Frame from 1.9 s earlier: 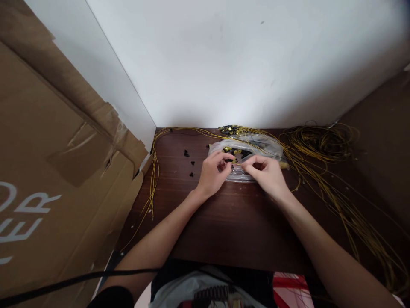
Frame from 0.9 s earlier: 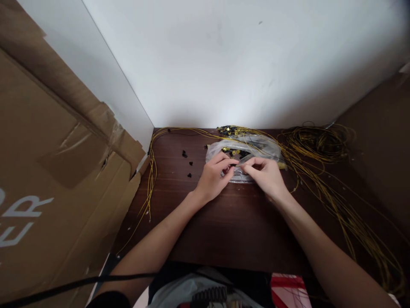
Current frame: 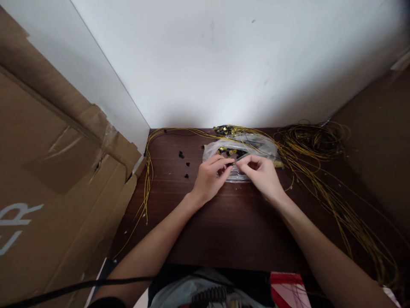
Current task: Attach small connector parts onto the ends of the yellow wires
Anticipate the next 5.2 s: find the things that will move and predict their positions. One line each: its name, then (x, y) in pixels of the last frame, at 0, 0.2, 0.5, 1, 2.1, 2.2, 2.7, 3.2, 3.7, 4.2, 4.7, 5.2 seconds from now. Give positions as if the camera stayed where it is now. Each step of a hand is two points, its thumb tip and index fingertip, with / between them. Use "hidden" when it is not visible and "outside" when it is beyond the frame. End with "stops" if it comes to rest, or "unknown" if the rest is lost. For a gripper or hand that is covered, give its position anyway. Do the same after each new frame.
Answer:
right hand: (237, 163)/(237, 166) (236, 164)/(236, 166) (238, 164)/(238, 167) (239, 167)/(243, 174) (242, 166)/(245, 173) (241, 165)/(245, 172) (238, 163)/(240, 168) (236, 163)/(232, 164) (235, 165)/(238, 161) (234, 166)/(240, 164) (232, 166)/(235, 170) (234, 165)/(236, 172)

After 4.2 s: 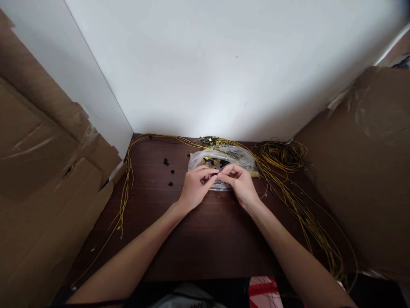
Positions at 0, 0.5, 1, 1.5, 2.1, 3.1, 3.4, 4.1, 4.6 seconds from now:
yellow and black wire pair: (218, 175) (218, 174) (219, 175) (218, 174) (216, 176) (214, 175) (210, 180) (212, 187) (203, 179)
right hand: (218, 175)/(224, 174) (217, 175)/(219, 179) (219, 174)/(220, 181) stops

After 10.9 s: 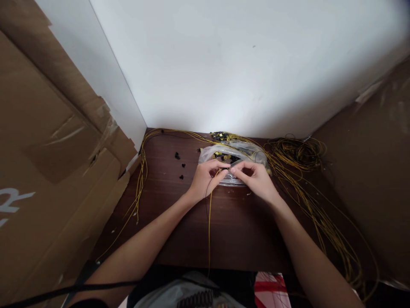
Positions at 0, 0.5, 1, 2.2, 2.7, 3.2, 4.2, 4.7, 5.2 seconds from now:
yellow and black wire pair: (217, 174) (218, 174) (211, 170) (212, 176) (209, 172) (212, 177) (211, 170) (205, 160) (206, 164)
small black connector: (225, 169) (226, 171) (220, 164) (225, 169) (222, 165) (225, 169) (224, 166) (216, 158) (218, 161)
left hand: (227, 172)/(231, 167) (230, 174)/(233, 171) (223, 167)/(227, 162) (229, 172)/(233, 169) (225, 168)/(229, 165) (229, 172)/(232, 169) (226, 168)/(229, 166) (217, 159)/(220, 157) (220, 162)/(223, 161)

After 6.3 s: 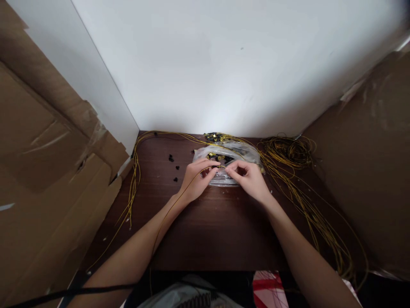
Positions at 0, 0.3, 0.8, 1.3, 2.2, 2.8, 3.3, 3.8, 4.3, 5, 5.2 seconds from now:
yellow and black wire pair: (204, 169) (204, 170) (204, 167) (201, 162) (204, 174) (202, 175) (185, 157) (184, 158) (173, 153) stops
small black connector: (215, 166) (215, 167) (215, 166) (213, 163) (218, 169) (219, 170) (221, 167) (219, 168) (188, 152) (185, 152) (184, 151)
left hand: (218, 169)/(221, 166) (218, 169)/(221, 166) (218, 168)/(220, 164) (215, 164)/(218, 164) (219, 172)/(223, 167) (216, 170)/(221, 174) (197, 151)/(208, 164) (211, 161)/(217, 168) (179, 146)/(186, 149) (171, 149)/(180, 149) (170, 147)/(178, 146)
right hand: (227, 169)/(226, 173) (226, 170)/(225, 173) (228, 168)/(225, 169) (227, 171)/(221, 172) (223, 171)/(222, 175) (219, 173)/(218, 171) (225, 170)/(225, 170) (225, 171)/(223, 170) (263, 149)/(263, 149) (265, 152)/(272, 150) (267, 152)/(274, 151)

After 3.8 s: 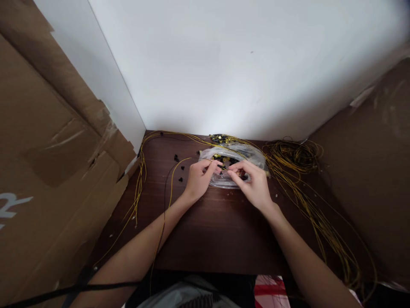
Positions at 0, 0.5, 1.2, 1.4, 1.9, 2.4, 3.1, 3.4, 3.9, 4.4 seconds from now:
yellow and black wire pair: (191, 158) (180, 153) (180, 152) (180, 151) (185, 151) (192, 154) (189, 156) (190, 157) (186, 153) (189, 146)
small black connector: (225, 169) (195, 153) (191, 152) (191, 151) (196, 152) (199, 155) (209, 180) (213, 183) (218, 179) (222, 176)
left hand: (218, 162)/(223, 169) (186, 147)/(193, 150) (178, 149)/(187, 150) (177, 147)/(185, 146) (167, 145)/(175, 145) (172, 144)/(176, 152) (194, 150)/(195, 158) (202, 155)/(204, 161) (193, 150)/(197, 155) (205, 150)/(209, 157)
right hand: (231, 172)/(229, 172) (270, 152)/(269, 152) (272, 155)/(279, 154) (274, 156)/(281, 154) (281, 155)/(290, 157) (282, 159)/(290, 158) (258, 156)/(261, 155) (211, 187)/(211, 185) (218, 181)/(217, 184) (223, 178)/(222, 182)

